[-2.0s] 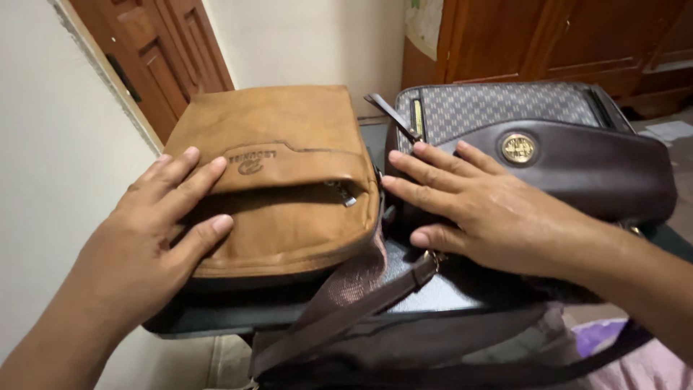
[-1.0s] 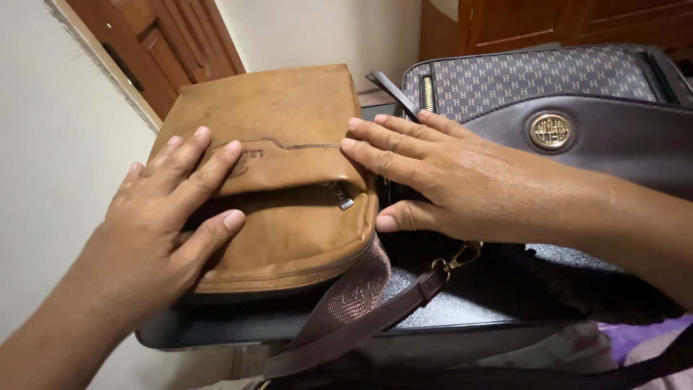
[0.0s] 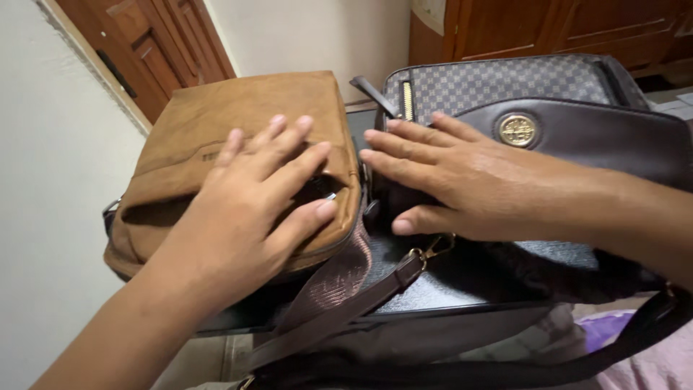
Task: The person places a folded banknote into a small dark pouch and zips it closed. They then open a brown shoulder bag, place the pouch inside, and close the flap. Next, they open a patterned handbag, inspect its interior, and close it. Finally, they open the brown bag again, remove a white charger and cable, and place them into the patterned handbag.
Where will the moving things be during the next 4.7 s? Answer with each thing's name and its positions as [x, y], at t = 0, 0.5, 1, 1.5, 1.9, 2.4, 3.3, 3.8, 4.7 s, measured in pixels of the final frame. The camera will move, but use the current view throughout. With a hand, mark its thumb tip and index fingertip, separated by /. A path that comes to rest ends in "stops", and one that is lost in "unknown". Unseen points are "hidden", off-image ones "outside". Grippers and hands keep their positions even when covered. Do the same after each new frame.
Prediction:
patterned handbag with dark flap: [531, 135] [531, 135] [522, 140] [523, 139] [526, 140] [527, 141] [536, 145] [529, 138] [525, 151]
left hand: [327, 212]/[321, 148] [428, 179]/[418, 122] [468, 161]/[449, 97] [466, 150]/[462, 108] [469, 157]/[473, 108] [477, 136]/[467, 115] [470, 137]/[478, 133] [461, 142]/[456, 99] [481, 156]/[485, 190]
right hand: [393, 232]/[360, 152] [516, 188]/[481, 131] [510, 182]/[509, 87] [523, 148]/[552, 103] [529, 152]/[546, 123] [547, 138]/[549, 130] [580, 88]/[585, 117] [556, 99]/[553, 87] [581, 105]/[568, 165]

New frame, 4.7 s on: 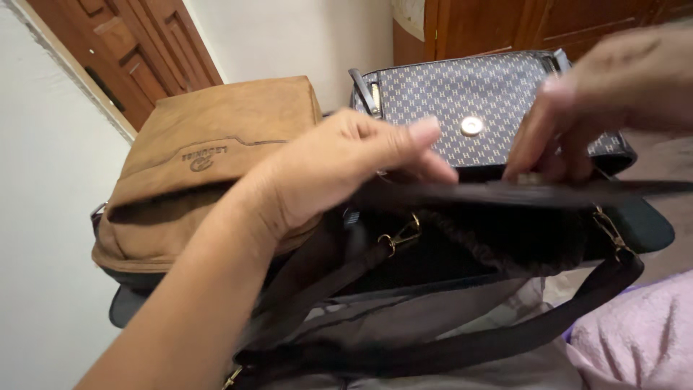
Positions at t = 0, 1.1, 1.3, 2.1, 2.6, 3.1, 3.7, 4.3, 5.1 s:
patterned handbag with dark flap: [482, 141] [488, 159] [489, 155] [488, 154] [489, 145] [483, 152] [481, 142] stops
left hand: [433, 146]/[443, 178] [440, 266]/[409, 179] [442, 267]/[410, 152] [449, 248]/[426, 164] [546, 164]/[544, 134] [560, 176]/[565, 158] [592, 156]/[596, 131] [621, 145]/[600, 140] [611, 150]/[612, 128]
right hand: [539, 97]/[533, 155] [526, 211]/[497, 188] [550, 161]/[533, 141] [563, 148]/[575, 126] [564, 156]/[560, 136] [593, 141]/[599, 109] [621, 88]/[607, 89] [631, 82]/[610, 102] [629, 66]/[602, 99]

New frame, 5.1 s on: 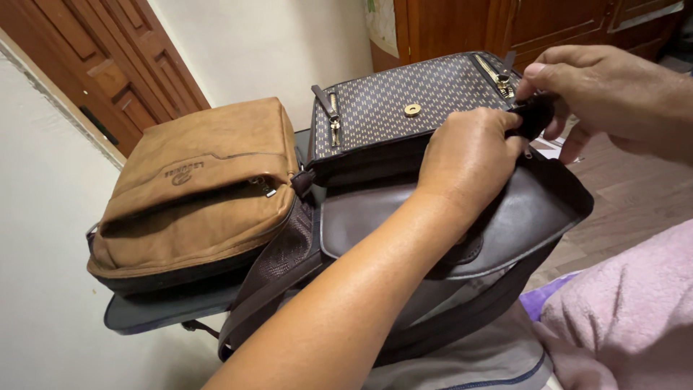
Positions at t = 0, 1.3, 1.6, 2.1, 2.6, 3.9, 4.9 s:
patterned handbag with dark flap: [424, 143] [426, 144] [421, 143] [429, 145] [425, 151] [417, 156] [419, 151]
left hand: [524, 139]/[524, 121] [497, 130]/[504, 120] [481, 124]/[484, 113] [431, 138]/[431, 119] [389, 159]/[381, 149] [336, 182]/[337, 169] [314, 194]/[306, 185]
right hand: [528, 69]/[518, 98] [518, 102]/[514, 107] [528, 132]/[517, 112] [530, 131]/[520, 116] [534, 133]/[520, 117] [420, 172]/[420, 152] [420, 174]/[424, 144]

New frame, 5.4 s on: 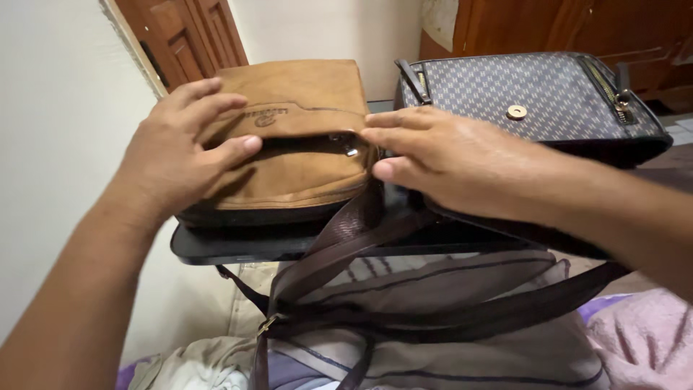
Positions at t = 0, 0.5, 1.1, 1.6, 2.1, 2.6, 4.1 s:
left hand: [253, 143]/[237, 99] [220, 144]/[219, 112] [234, 105]/[238, 96] [331, 148]/[335, 142] [344, 152]/[338, 142] [347, 148]/[334, 143] [331, 151]/[317, 160]
right hand: [375, 169]/[363, 132] [350, 155]/[358, 139] [350, 160]/[350, 143] [351, 164]/[349, 145] [357, 168]/[354, 148] [358, 169]/[360, 140] [360, 167]/[353, 141]

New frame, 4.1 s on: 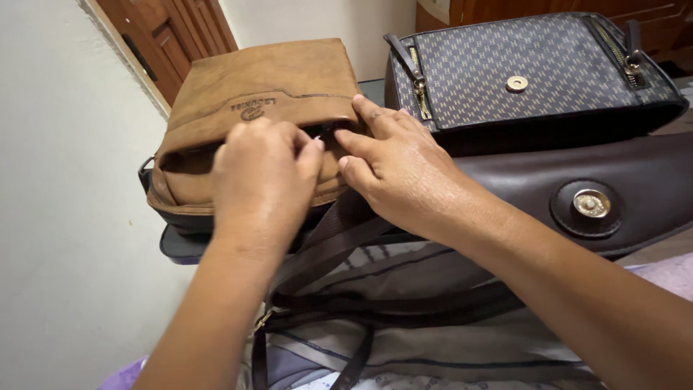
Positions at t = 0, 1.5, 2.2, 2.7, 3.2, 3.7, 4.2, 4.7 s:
left hand: [316, 144]/[302, 154] [168, 164]/[138, 154] [202, 105]/[209, 109] [210, 101]/[212, 114] [214, 112]/[217, 111] [213, 115]/[216, 113] [215, 116]/[219, 113] [194, 72]/[242, 132]
right hand: [347, 159]/[340, 131] [349, 158]/[344, 133] [349, 164]/[339, 134] [351, 164]/[337, 123] [354, 164]/[326, 135] [353, 163]/[328, 118] [336, 160]/[324, 126] [315, 164]/[307, 116]

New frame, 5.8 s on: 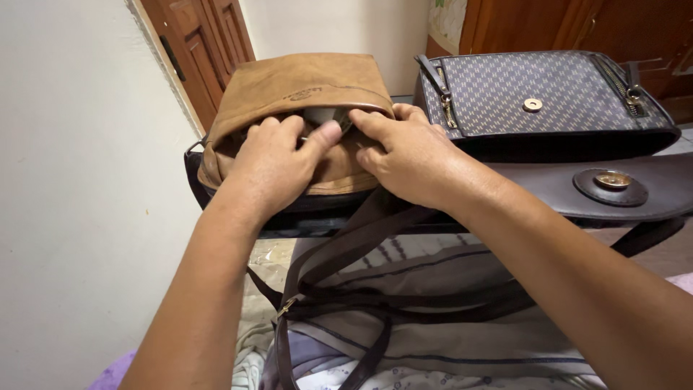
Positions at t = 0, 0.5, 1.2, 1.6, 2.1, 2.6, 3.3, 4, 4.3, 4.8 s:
white charger with cable: [322, 117] [317, 123] [324, 147] [318, 150] [342, 146] [356, 146] [344, 125] [390, 138] [395, 144] [425, 117]
left hand: [334, 128]/[305, 143] [324, 154]/[312, 160] [299, 144]/[300, 150] [327, 167]/[321, 104] [330, 142]/[313, 60] [332, 113]/[310, 66] [335, 118]/[309, 75] [371, 132]/[353, 72] [381, 157]/[366, 77] [418, 171]/[401, 80]
right hand: [361, 153]/[359, 112] [358, 150]/[345, 111] [353, 165]/[350, 140] [354, 146]/[356, 142] [366, 103]/[348, 103] [369, 126]/[374, 69] [395, 105]/[423, 36] [417, 126]/[397, 110] [420, 117]/[409, 120] [453, 98]/[444, 89]

